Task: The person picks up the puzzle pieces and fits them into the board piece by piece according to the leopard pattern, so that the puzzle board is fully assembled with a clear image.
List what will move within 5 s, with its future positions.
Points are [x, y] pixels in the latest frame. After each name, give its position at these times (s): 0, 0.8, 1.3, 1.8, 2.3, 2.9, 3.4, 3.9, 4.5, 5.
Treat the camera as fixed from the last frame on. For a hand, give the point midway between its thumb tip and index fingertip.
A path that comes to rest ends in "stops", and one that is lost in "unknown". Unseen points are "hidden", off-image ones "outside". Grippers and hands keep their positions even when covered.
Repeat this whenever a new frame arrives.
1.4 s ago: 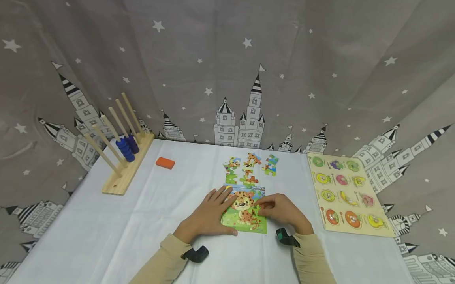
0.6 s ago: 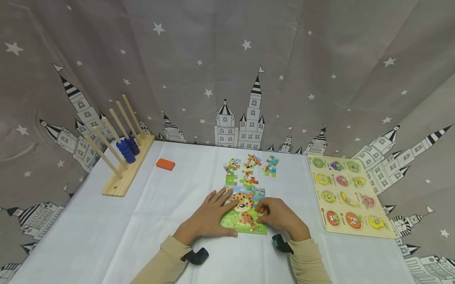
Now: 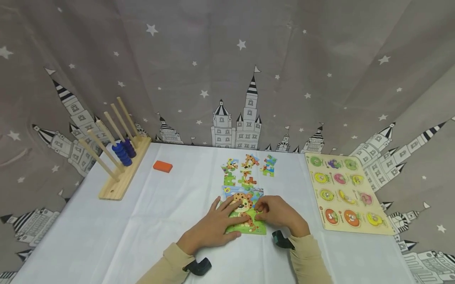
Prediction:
puzzle piece with leopard body and paws: [247, 181] [246, 181] [244, 219] [244, 221] [244, 222] [242, 227] stops
green grass corner puzzle piece: [229, 180] [229, 180] [229, 180] [229, 180] [229, 180] [229, 180] [228, 179] [228, 180] [227, 212] [225, 217]
left hand: [237, 225] [232, 216] [232, 217] [231, 223] [230, 224] [221, 212] unknown
right hand: [246, 212] [243, 180] [238, 216] [238, 219] [239, 219] [227, 185] [219, 177] [220, 174] [218, 208] [218, 214]

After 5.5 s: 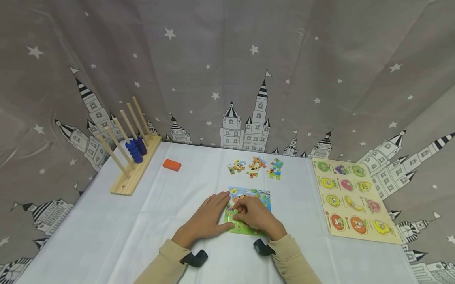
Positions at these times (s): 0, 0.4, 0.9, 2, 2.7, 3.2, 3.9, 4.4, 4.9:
blue and green edge puzzle piece: [275, 174] [275, 174] [275, 174] [266, 197] [264, 207] [264, 208] [263, 208] [264, 209] [264, 212]
right hand: [225, 214] [225, 214] [237, 198] [259, 191] [252, 208] [252, 208] [251, 209] [252, 208] [248, 183]

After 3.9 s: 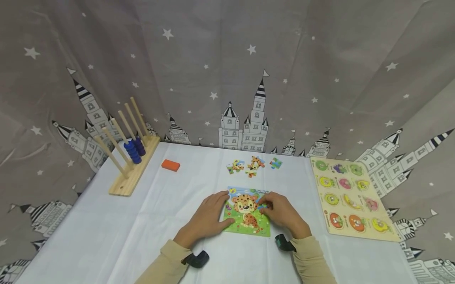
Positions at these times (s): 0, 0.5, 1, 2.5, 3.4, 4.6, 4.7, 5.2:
puzzle piece with leopard face: [252, 170] [252, 170] [252, 170] [253, 169] [248, 200] [247, 205] stops
right hand: [250, 208] [251, 208] [247, 182] [244, 170] [237, 197] [237, 203] stops

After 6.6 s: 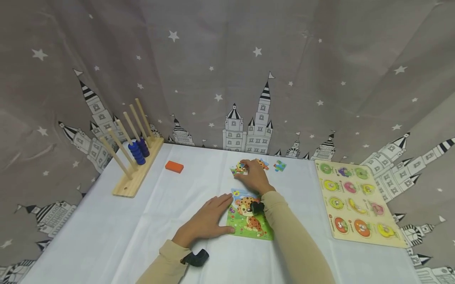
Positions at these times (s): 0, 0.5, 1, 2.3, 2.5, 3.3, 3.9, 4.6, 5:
green puzzle piece with leopard cheek: [237, 170] [239, 171] [242, 177] [237, 208] stops
right hand: [229, 168] [230, 169] [236, 173] [231, 206] [231, 207] [231, 207] [231, 207] [238, 168] [233, 168]

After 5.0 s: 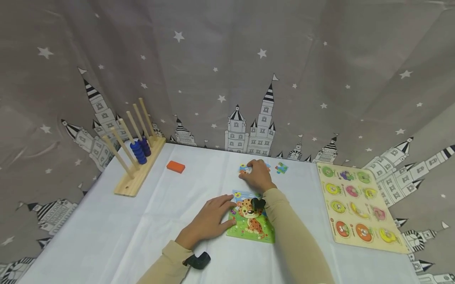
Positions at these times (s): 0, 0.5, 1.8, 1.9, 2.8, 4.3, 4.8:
blue sky corner puzzle piece: [245, 170] [246, 178] [241, 197] stops
puzzle piece with spotted leopard forehead: [264, 165] [264, 165] [264, 165] [264, 165] [264, 165] [264, 164] [260, 178]
right hand: [235, 170] [238, 174] [231, 196] [231, 196] [231, 197] [257, 165] [255, 174]

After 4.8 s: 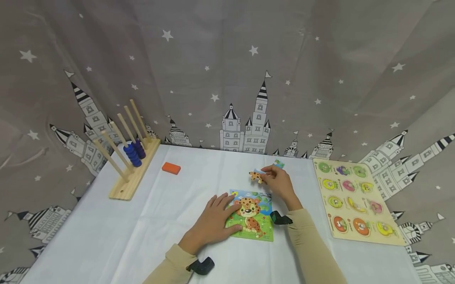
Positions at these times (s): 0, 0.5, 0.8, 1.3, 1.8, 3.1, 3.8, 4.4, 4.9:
puzzle piece with spotted leopard forehead: [257, 177] [249, 199] stops
blue corner puzzle piece with green leaves: [279, 164] [279, 164] [279, 164] [279, 164] [279, 164] [279, 166] [282, 167] [272, 186] [264, 198]
right hand: [252, 173] [243, 196] [244, 196] [245, 197] [245, 197] [272, 165] [273, 165] [266, 181] [255, 195]

